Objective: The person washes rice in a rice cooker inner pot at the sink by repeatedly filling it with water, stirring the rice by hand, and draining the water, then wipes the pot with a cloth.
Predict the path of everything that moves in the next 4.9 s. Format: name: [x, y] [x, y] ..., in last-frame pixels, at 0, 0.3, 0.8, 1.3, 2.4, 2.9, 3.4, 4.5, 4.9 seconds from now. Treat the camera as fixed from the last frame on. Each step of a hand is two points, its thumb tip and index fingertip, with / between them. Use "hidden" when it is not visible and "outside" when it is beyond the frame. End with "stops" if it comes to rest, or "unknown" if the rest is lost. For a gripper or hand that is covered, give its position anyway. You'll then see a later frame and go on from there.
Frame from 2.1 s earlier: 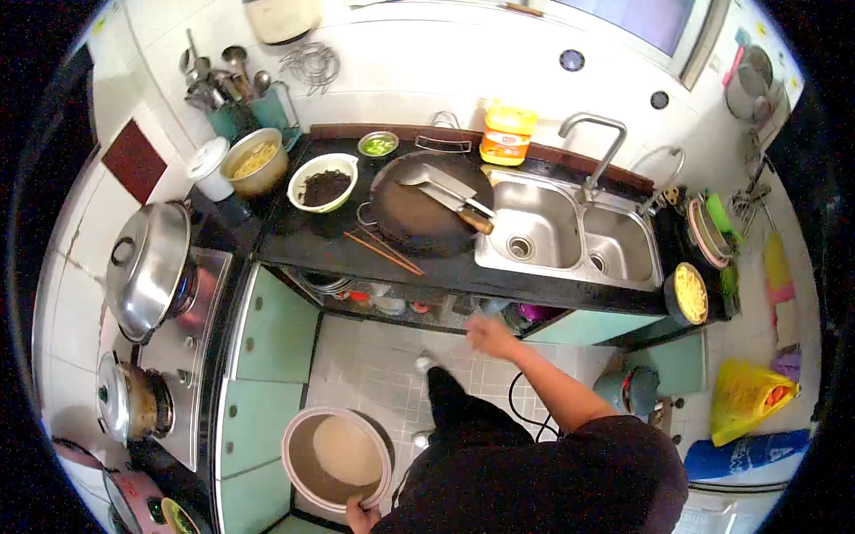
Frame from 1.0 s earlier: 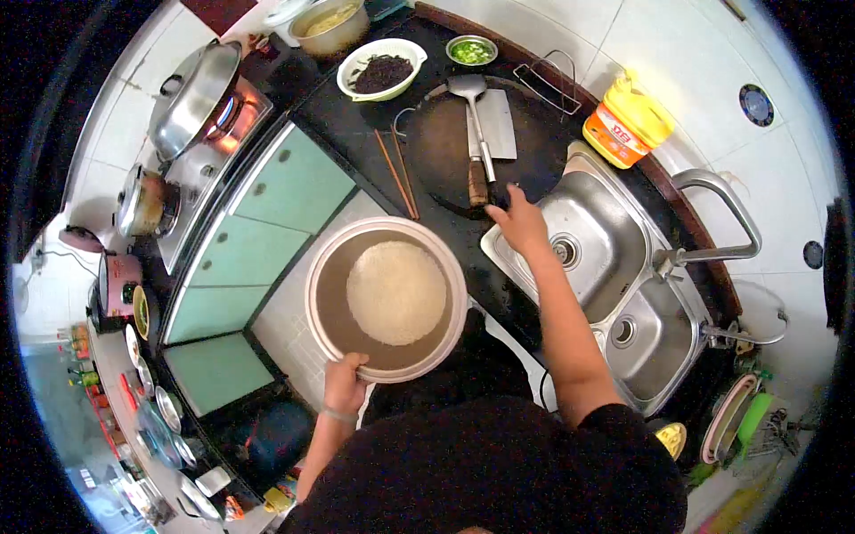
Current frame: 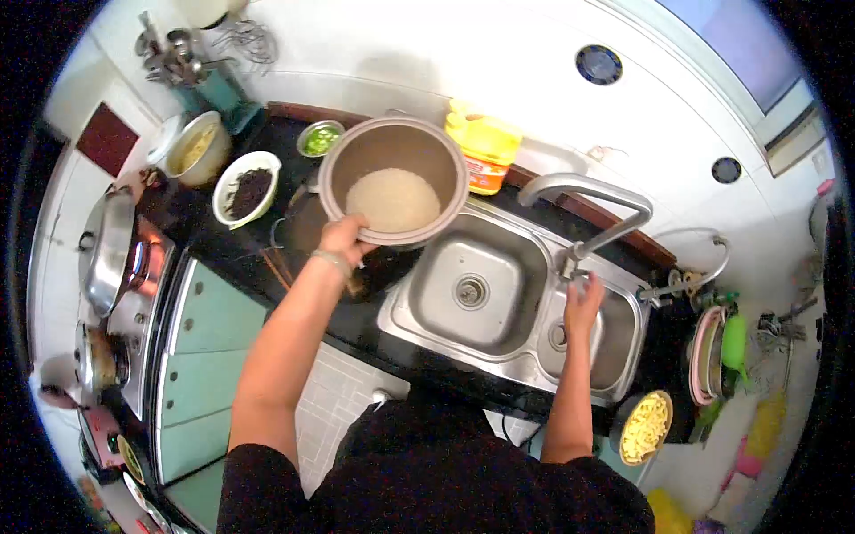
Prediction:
left hand: [365, 219]/[363, 214] [368, 216]/[370, 214] [372, 208]/[378, 221] [318, 369]/[319, 362] [365, 345]/[382, 360] [370, 355]/[379, 360] [387, 349]/[395, 354] [304, 400]/[311, 402] [285, 404]/[293, 406]
right hand: [569, 286]/[589, 272] [572, 268]/[573, 264] [512, 234]/[502, 234] [479, 213]/[484, 221] [528, 227]/[531, 223] [515, 216]/[523, 211] [464, 226]/[460, 214] [405, 318]/[405, 297] [396, 302]/[395, 279]

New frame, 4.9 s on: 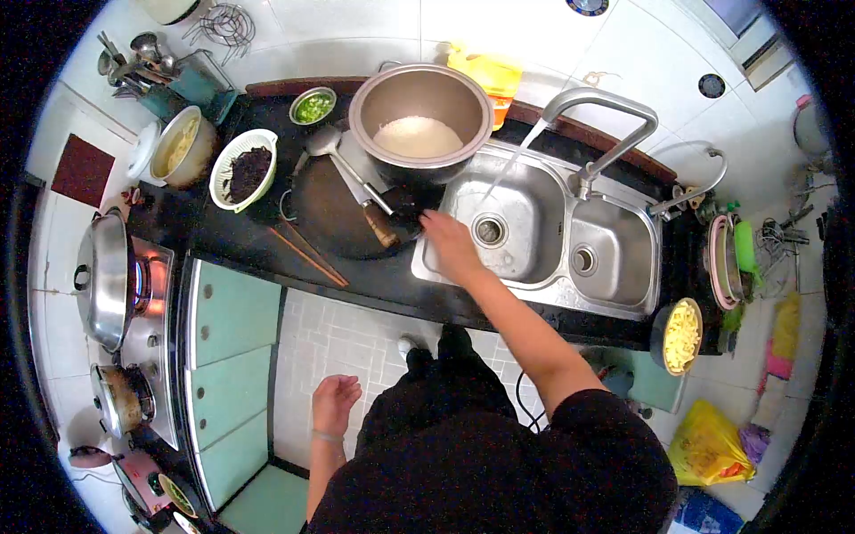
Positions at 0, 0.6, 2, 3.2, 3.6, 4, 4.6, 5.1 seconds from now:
rice cooker inner pot: [421, 120] [421, 120] [421, 120] [530, 198] stops
left hand: [335, 379]/[343, 379] [339, 381]/[347, 383] [439, 333]/[445, 334] [505, 233]/[496, 215] [506, 222]/[499, 212] [500, 224]/[495, 217] [506, 225]/[502, 218] [508, 221]/[503, 222]
right hand: [432, 242]/[427, 219] [414, 301]/[408, 281] [513, 181]/[507, 184] [479, 181]/[483, 174] [512, 223]/[506, 202] [503, 233]/[490, 213] [498, 213]/[492, 207] [502, 224]/[494, 218]

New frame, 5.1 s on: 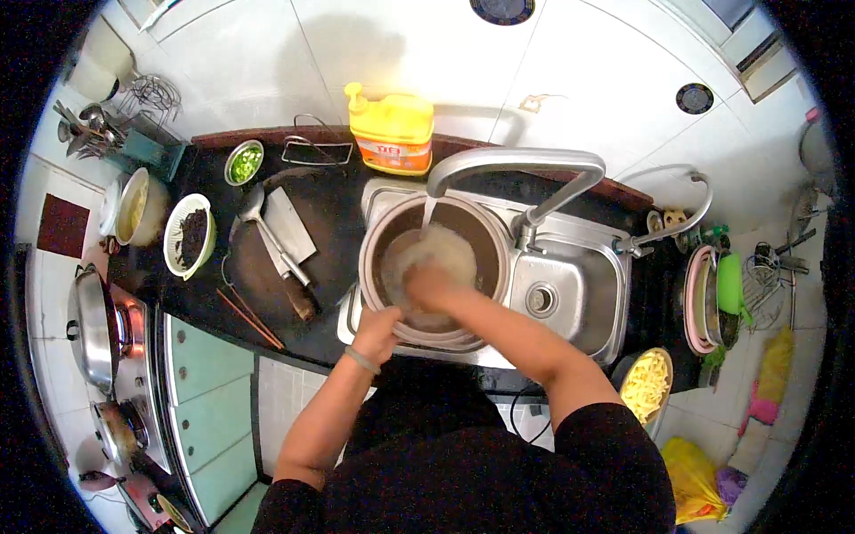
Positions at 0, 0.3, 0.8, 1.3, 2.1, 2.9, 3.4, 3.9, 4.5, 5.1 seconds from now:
left hand: [404, 308]/[398, 310] [399, 300]/[397, 286] [399, 312]/[397, 294] [399, 312]/[396, 293] [406, 318]/[404, 297] [404, 321]/[403, 304] [404, 323]/[405, 308] [398, 324]/[395, 303] stops
right hand: [421, 291]/[414, 283] [423, 292]/[416, 266] [422, 253]/[425, 239] [394, 261]/[407, 255] [405, 308]/[393, 297] [386, 304]/[385, 281] [402, 252]/[405, 242] [436, 258]/[426, 247] [381, 270]/[391, 268] [391, 283]/[399, 256]

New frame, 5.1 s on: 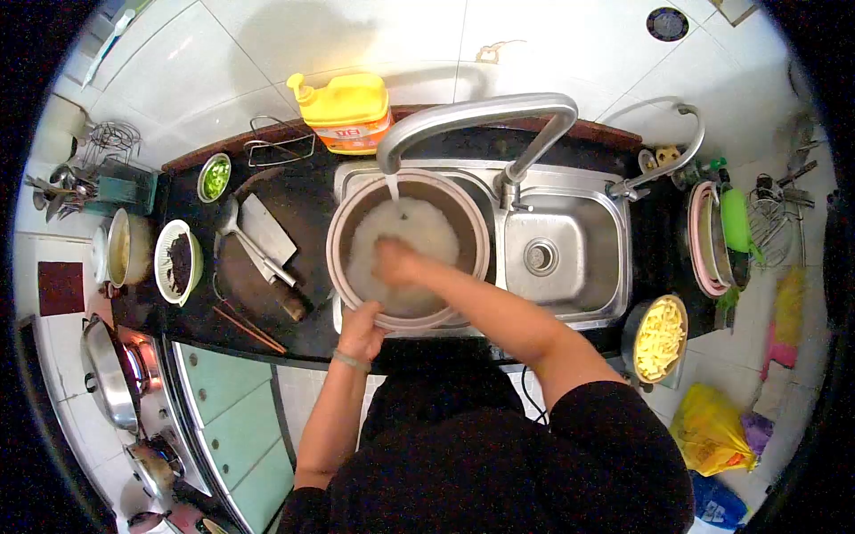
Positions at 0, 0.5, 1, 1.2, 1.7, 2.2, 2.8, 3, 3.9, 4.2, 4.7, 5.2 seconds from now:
rice cooker inner pot: [409, 250] [410, 255] [418, 253] [409, 255] [408, 253] [403, 250] [413, 245] [415, 247] [416, 246] [416, 241] [411, 226] [411, 232]
left hand: [381, 306]/[378, 290] [381, 309]/[377, 287] [387, 304]/[382, 282] [380, 310]/[374, 289] [383, 304]/[375, 304] [377, 300]/[376, 288] [383, 297]/[380, 280] [384, 298]/[380, 279] [384, 295]/[383, 276] [384, 285]/[385, 280] [381, 270]/[381, 266] [382, 279]/[383, 272]
right hand: [376, 267]/[380, 239] [413, 283]/[405, 276] [383, 294]/[378, 265] [365, 271]/[368, 267] [403, 237]/[403, 226] [353, 278]/[360, 270] [411, 263]/[402, 249] [385, 283]/[376, 260] [378, 266]/[378, 258] [390, 241]/[400, 224] [365, 195]/[358, 199] [371, 185]/[374, 189]

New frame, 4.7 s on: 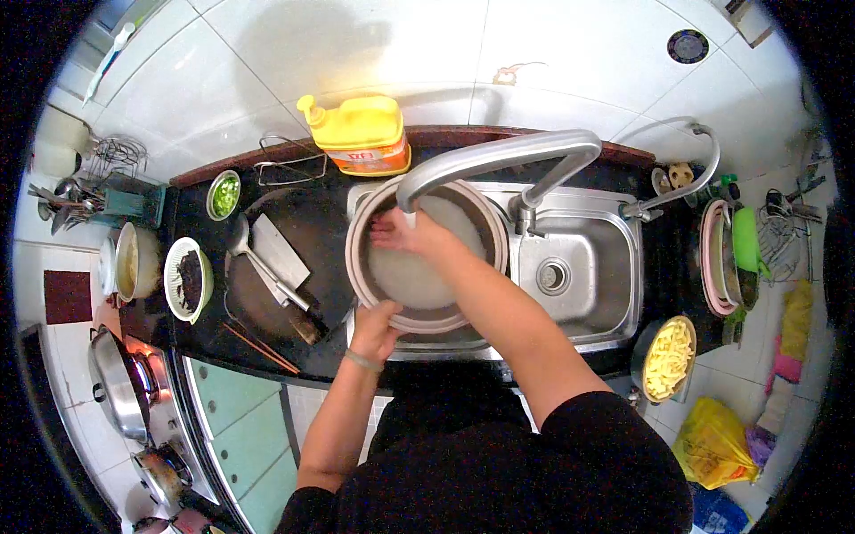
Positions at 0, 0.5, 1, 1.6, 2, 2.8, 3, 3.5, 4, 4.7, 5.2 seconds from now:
rice cooker inner pot: [427, 256] [427, 261] [428, 275] [434, 309] [414, 334] [391, 368] [390, 374] [385, 380] [394, 375] stops
left hand: [397, 301]/[397, 297] [398, 308]/[399, 301] [399, 322]/[400, 321] [401, 363]/[398, 346] [328, 360]/[345, 351] [311, 415]/[331, 392] [309, 421]/[331, 397] [305, 431]/[327, 407] [305, 430]/[327, 406] [306, 437]/[327, 414] [307, 440]/[329, 419]
right hand: [379, 220]/[372, 223] [387, 217]/[391, 220] [523, 249]/[526, 256] [484, 324]/[477, 307] [479, 361]/[468, 339] [455, 382]/[435, 371] [450, 384]/[433, 376] [448, 387]/[429, 378] [457, 386]/[435, 382] stops

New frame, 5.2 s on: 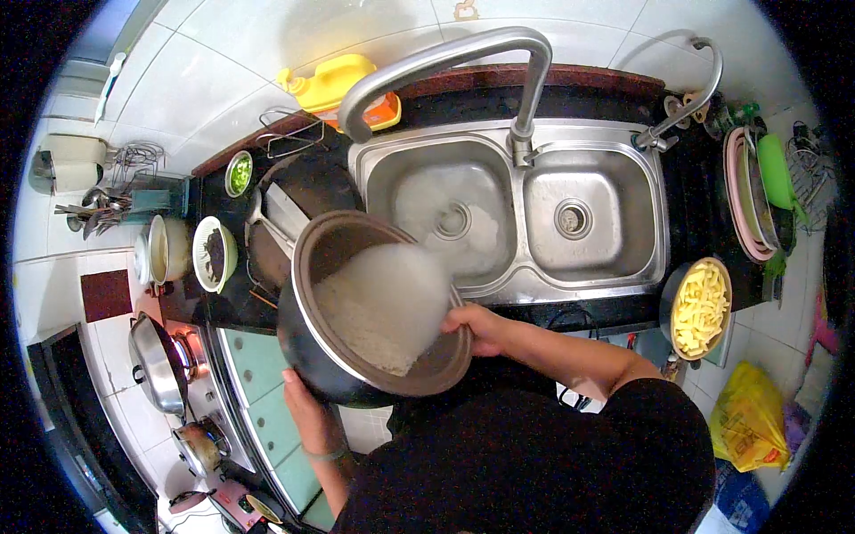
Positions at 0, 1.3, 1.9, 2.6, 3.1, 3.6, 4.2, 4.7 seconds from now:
rice cooker inner pot: [375, 307] [378, 303] [380, 302] [390, 295] [409, 283] [419, 264] [420, 268] [408, 272]
curved steel faucet spout: [452, 52] [452, 52] [452, 52] [452, 52] [452, 52] [459, 77] [483, 91] [483, 91]
left hand: [280, 371]/[309, 355] [279, 367]/[304, 352] [282, 367]/[302, 350] [307, 345]/[331, 327] [376, 335]/[375, 318] [394, 325]/[395, 308] stops
right hand: [442, 323]/[424, 325] [445, 319]/[427, 328] [444, 324]/[423, 329] [455, 310]/[445, 309] [465, 260]/[454, 234] [388, 192]/[357, 154] [521, 182]/[517, 175] [433, 241]/[423, 228]

